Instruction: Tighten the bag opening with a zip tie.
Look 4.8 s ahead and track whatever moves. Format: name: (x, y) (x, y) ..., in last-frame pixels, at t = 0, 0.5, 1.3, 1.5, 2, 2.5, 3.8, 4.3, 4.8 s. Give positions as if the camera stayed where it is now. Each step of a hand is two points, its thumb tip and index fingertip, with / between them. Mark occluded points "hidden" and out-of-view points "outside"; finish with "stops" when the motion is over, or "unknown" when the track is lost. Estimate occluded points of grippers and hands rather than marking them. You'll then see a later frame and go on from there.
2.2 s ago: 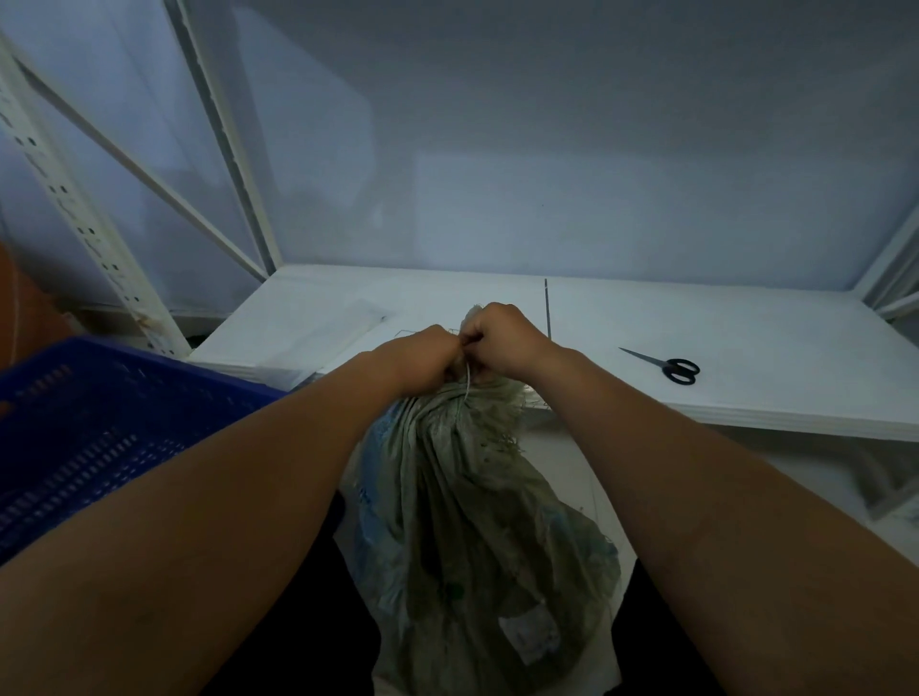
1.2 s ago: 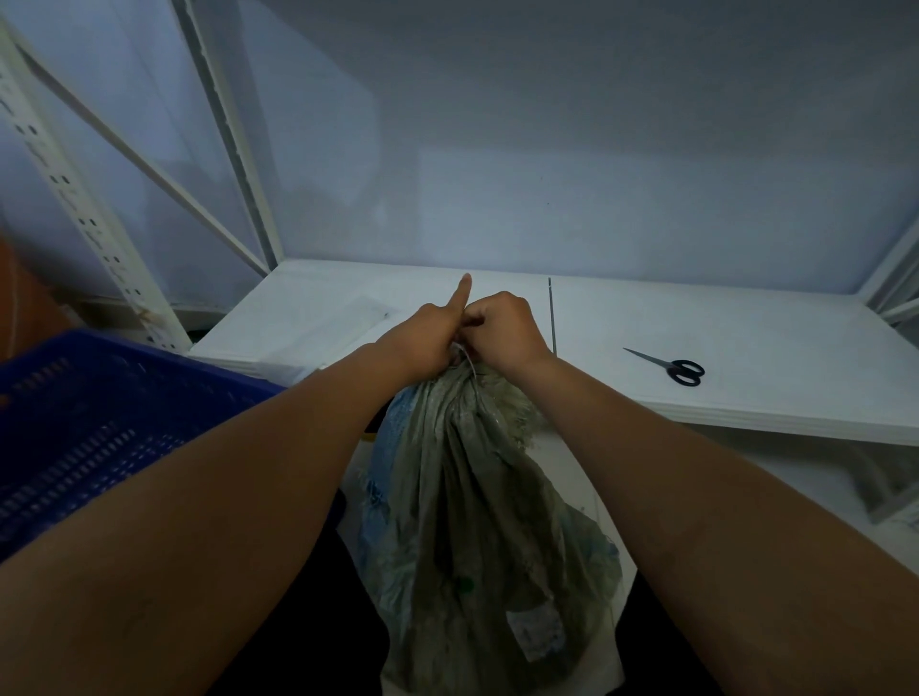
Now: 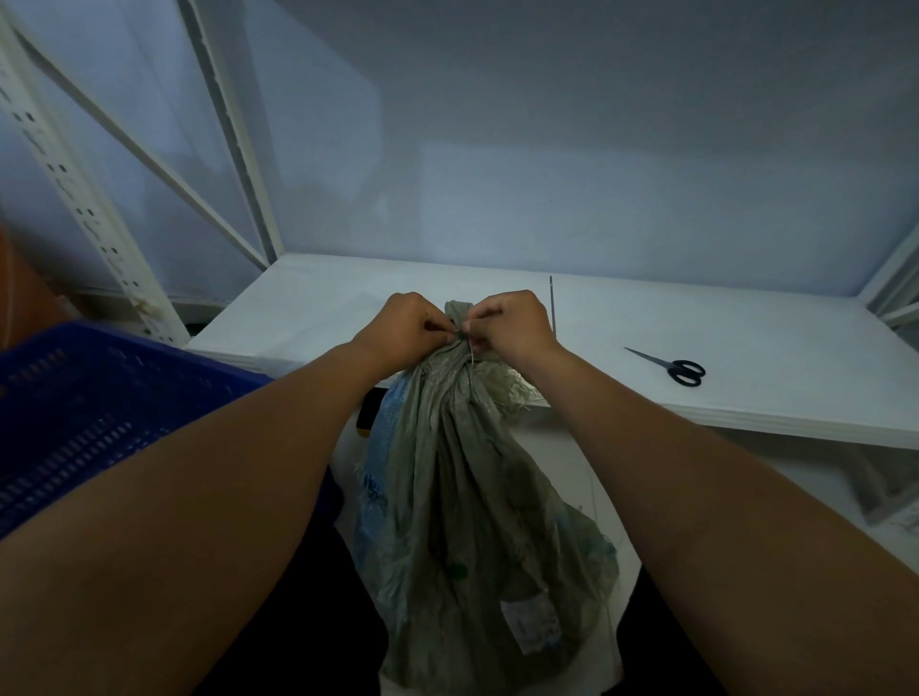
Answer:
white zip tie: (468, 342) (466, 341) (471, 352) (453, 351) (420, 370) (448, 357) (450, 378) (444, 373) (458, 378)
left hand: (448, 335)/(455, 331) (449, 337)/(455, 335) (463, 351)/(466, 346) (457, 311)/(459, 348) (438, 317)/(425, 313) (437, 338)/(445, 333) (452, 372)/(440, 387) (466, 374)/(441, 400) (466, 377)/(450, 392)
right hand: (470, 331)/(468, 331) (471, 328)/(467, 329) (467, 346)/(478, 346) (453, 351)/(462, 347) (431, 386)/(437, 382) (463, 366)/(464, 372) (462, 382)/(455, 383) (467, 371)/(458, 379) (470, 381)/(462, 384)

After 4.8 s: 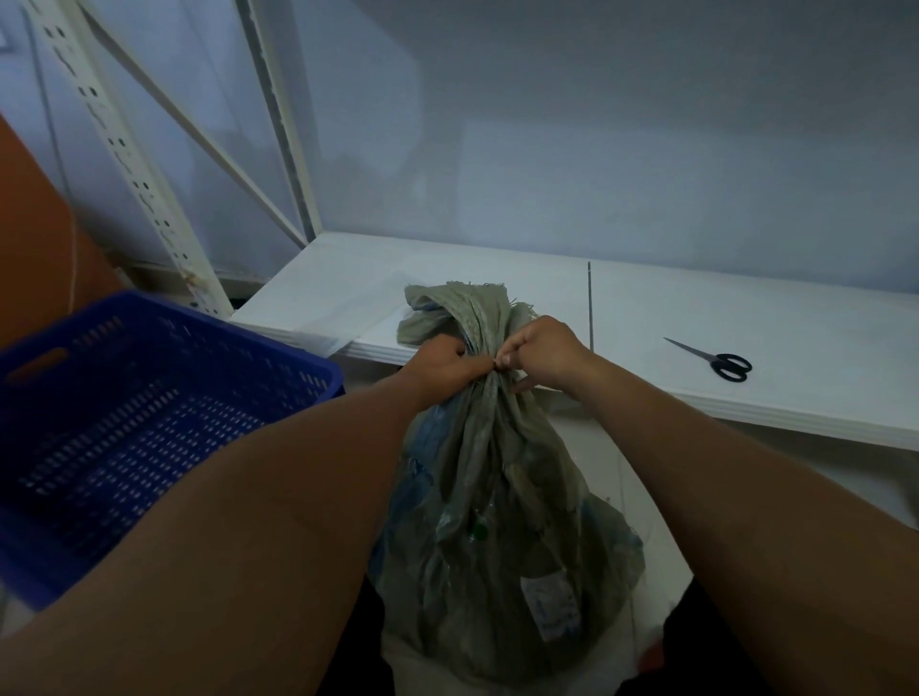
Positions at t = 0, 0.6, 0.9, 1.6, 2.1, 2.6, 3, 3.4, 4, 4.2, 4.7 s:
white zip tie: (492, 360) (488, 355) (506, 355) (503, 363) (499, 367) (487, 369) (497, 385) (515, 370) (504, 366) (496, 366) (497, 339)
left hand: (501, 359)/(484, 374) (477, 361)/(453, 375) (505, 353)/(480, 376) (499, 370)/(474, 370) (487, 366)/(467, 370) (479, 366)/(474, 374) (495, 386)/(484, 392) (507, 375)/(497, 387) (500, 368)/(498, 385) (490, 369)/(490, 378) (481, 345)/(487, 360)
right hand: (505, 364)/(497, 366) (510, 357)/(503, 363) (524, 357)/(514, 366) (520, 364)/(510, 376) (522, 366)/(507, 375) (514, 365)/(496, 375) (510, 398)/(514, 414) (502, 359)/(513, 391) (516, 362)/(518, 373) (504, 363)/(512, 371) (511, 336)/(499, 343)

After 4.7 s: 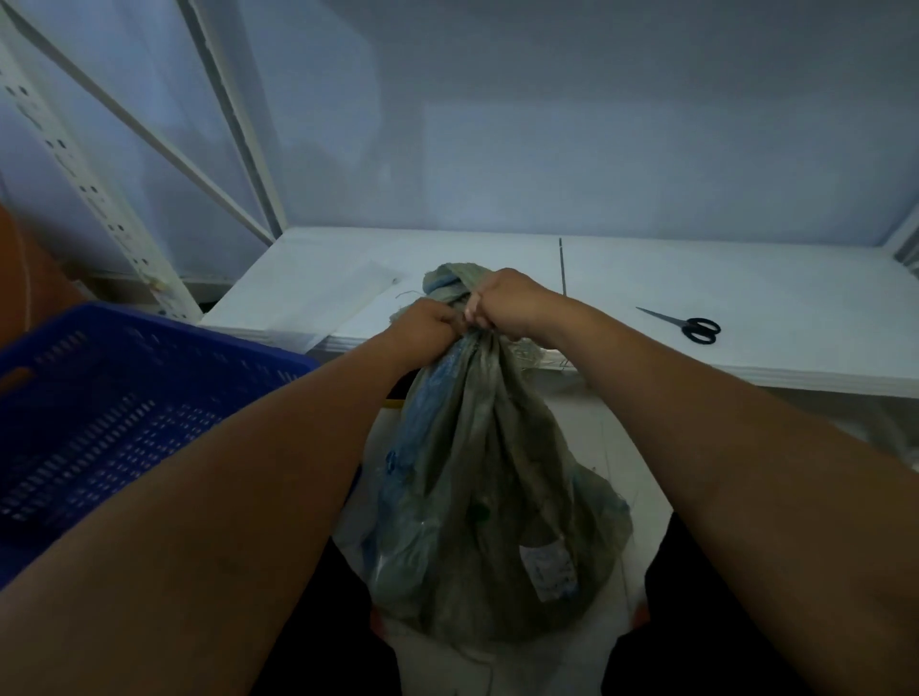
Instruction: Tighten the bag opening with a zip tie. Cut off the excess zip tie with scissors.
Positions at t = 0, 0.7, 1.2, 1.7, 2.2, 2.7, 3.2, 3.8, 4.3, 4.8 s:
green woven sack with blue stripe: (488, 481) (484, 454) (490, 448) (486, 439) (493, 449) (489, 444) (484, 421) (529, 419) (558, 428) (584, 436)
white zip tie: (471, 321) (452, 308) (453, 325) (466, 298) (451, 334) (441, 321) (487, 274) (525, 283) (574, 300) (618, 315)
left hand: (456, 328)/(463, 343) (435, 229)/(473, 246) (496, 312)/(503, 319) (483, 252)/(480, 247) (431, 257)/(429, 257) (375, 257)/(383, 258) (439, 259)/(476, 281) (483, 258)/(483, 272) unknown
right hand: (484, 317)/(473, 325) (473, 360)/(457, 345) (459, 324)/(457, 318) (453, 330)/(455, 322) (459, 367)/(466, 358) (465, 335)/(460, 330) (489, 293)/(477, 298) (563, 285)/(552, 302) (648, 329)/(642, 311) (694, 330)/(693, 332)

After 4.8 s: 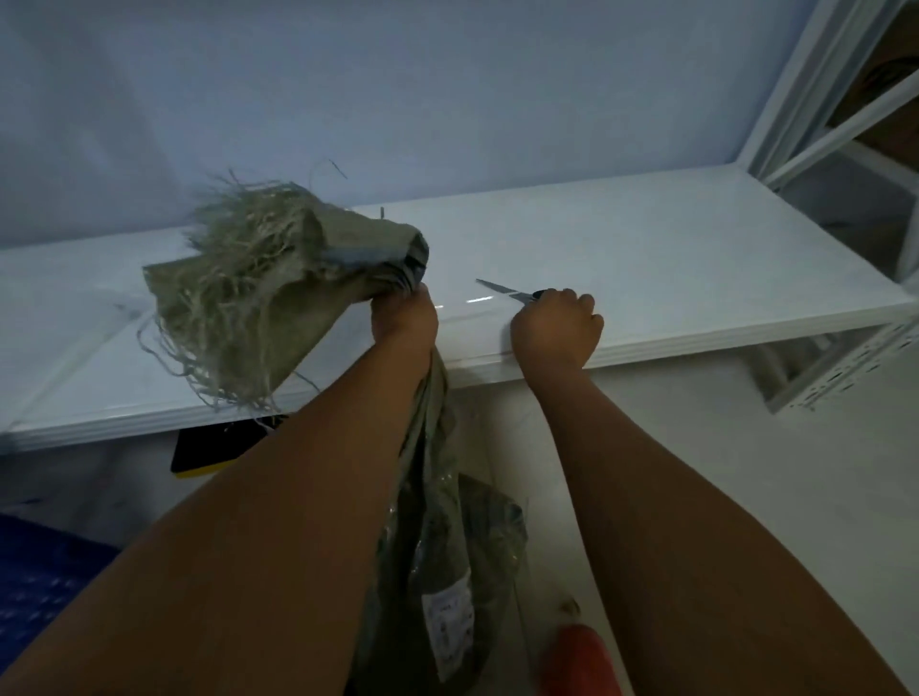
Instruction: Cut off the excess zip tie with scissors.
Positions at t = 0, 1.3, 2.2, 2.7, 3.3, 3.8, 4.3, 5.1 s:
green woven sack with blue stripe: (431, 481) (131, 545) (69, 599) (107, 583) (73, 615) (78, 616) (80, 625) (120, 591)
white zip tie: (448, 306) outside outside (33, 305) outside (2, 316) outside (78, 313)
black-handled scissors: (527, 299) (40, 327) outside outside outside outside outside outside
left hand: (419, 286)/(418, 294) outside/(13, 289) outside outside/(48, 302) outside outside outside (9, 298)/(50, 291)
right hand: (542, 309)/(545, 310) (45, 350)/(78, 357) outside/(38, 508) outside/(29, 495) outside/(33, 493) outside/(50, 478) outside/(28, 486) outside/(47, 457)

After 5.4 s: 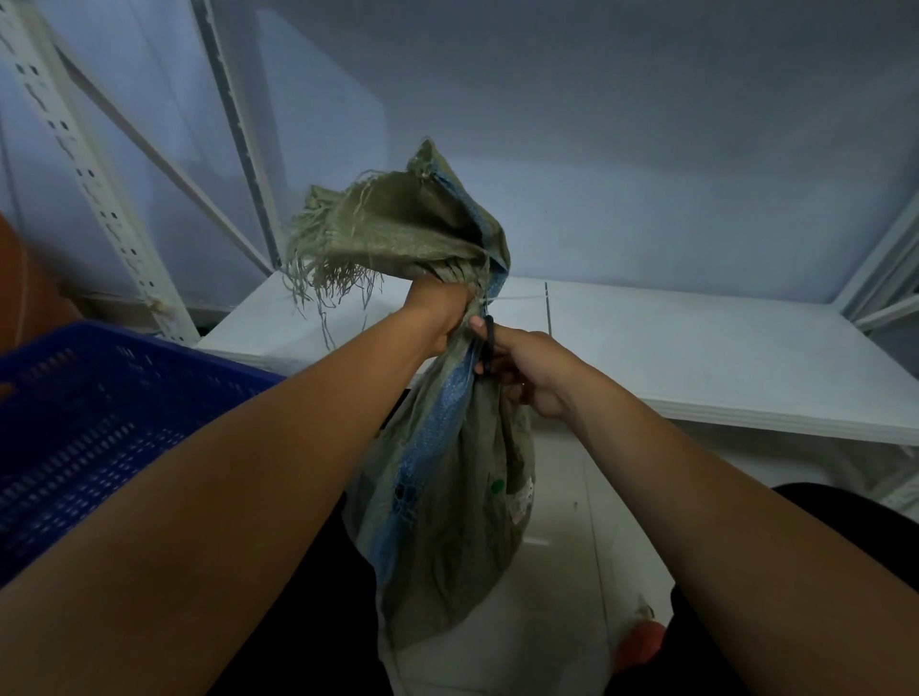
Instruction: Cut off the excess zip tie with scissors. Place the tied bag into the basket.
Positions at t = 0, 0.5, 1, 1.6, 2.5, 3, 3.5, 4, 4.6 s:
green woven sack with blue stripe: (445, 442) (450, 445) (450, 445) (467, 447) (504, 444) (583, 456) (624, 474) (632, 476) (551, 428)
white zip tie: (484, 300) (479, 298) (464, 296) hidden hidden hidden hidden hidden (580, 292)
black-handled scissors: (488, 330) (489, 330) (502, 319) (512, 327) (557, 315) (660, 346) (700, 376) (704, 366) (698, 376)
left hand: (469, 287)/(472, 290) (464, 288)/(461, 280) (453, 287)/(465, 290) (526, 314)/(526, 318) (556, 305)/(542, 304) (643, 334)/(635, 336) (674, 375)/(664, 376) (692, 365)/(669, 366) (613, 273)/(610, 276)
right hand: (468, 317)/(470, 351) (470, 325)/(475, 358) (482, 313)/(491, 349) (511, 325)/(530, 349) (568, 326)/(562, 326) (666, 360)/(670, 370) (702, 384)/(705, 390) (722, 363)/(712, 365) (555, 321)/(565, 309)

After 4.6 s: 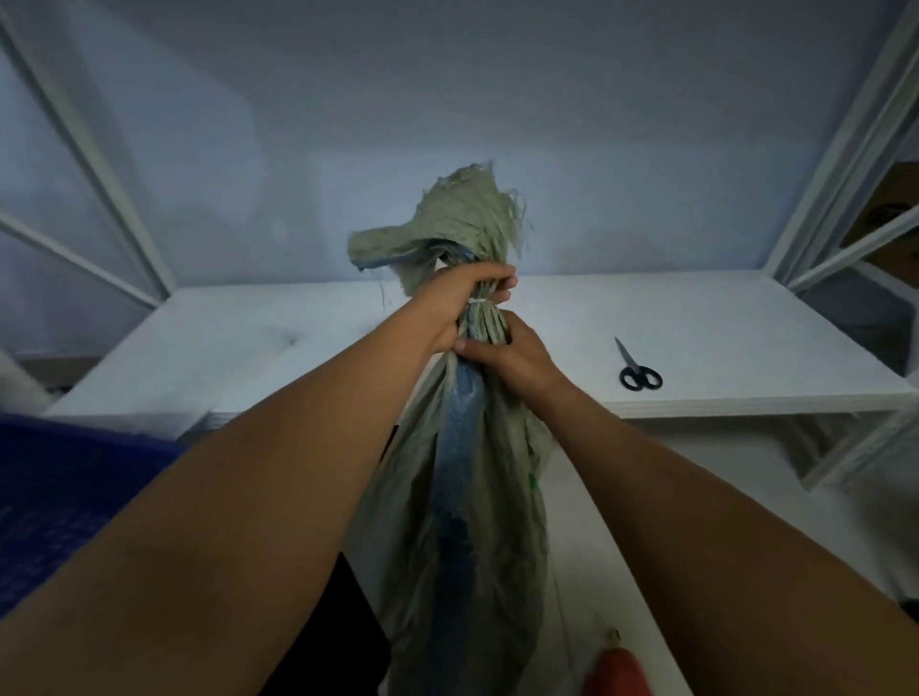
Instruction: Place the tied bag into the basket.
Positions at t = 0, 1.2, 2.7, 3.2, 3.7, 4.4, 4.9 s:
green woven sack with blue stripe: (462, 466) (336, 536) (173, 452) (43, 431) outside outside outside
white zip tie: (478, 300) (317, 329) hidden hidden hidden outside hidden
left hand: (512, 274)/(509, 277) (380, 568)/(315, 456) outside/(6, 266) outside outside unknown
right hand: (450, 339)/(467, 320) (309, 284)/(296, 324) unknown

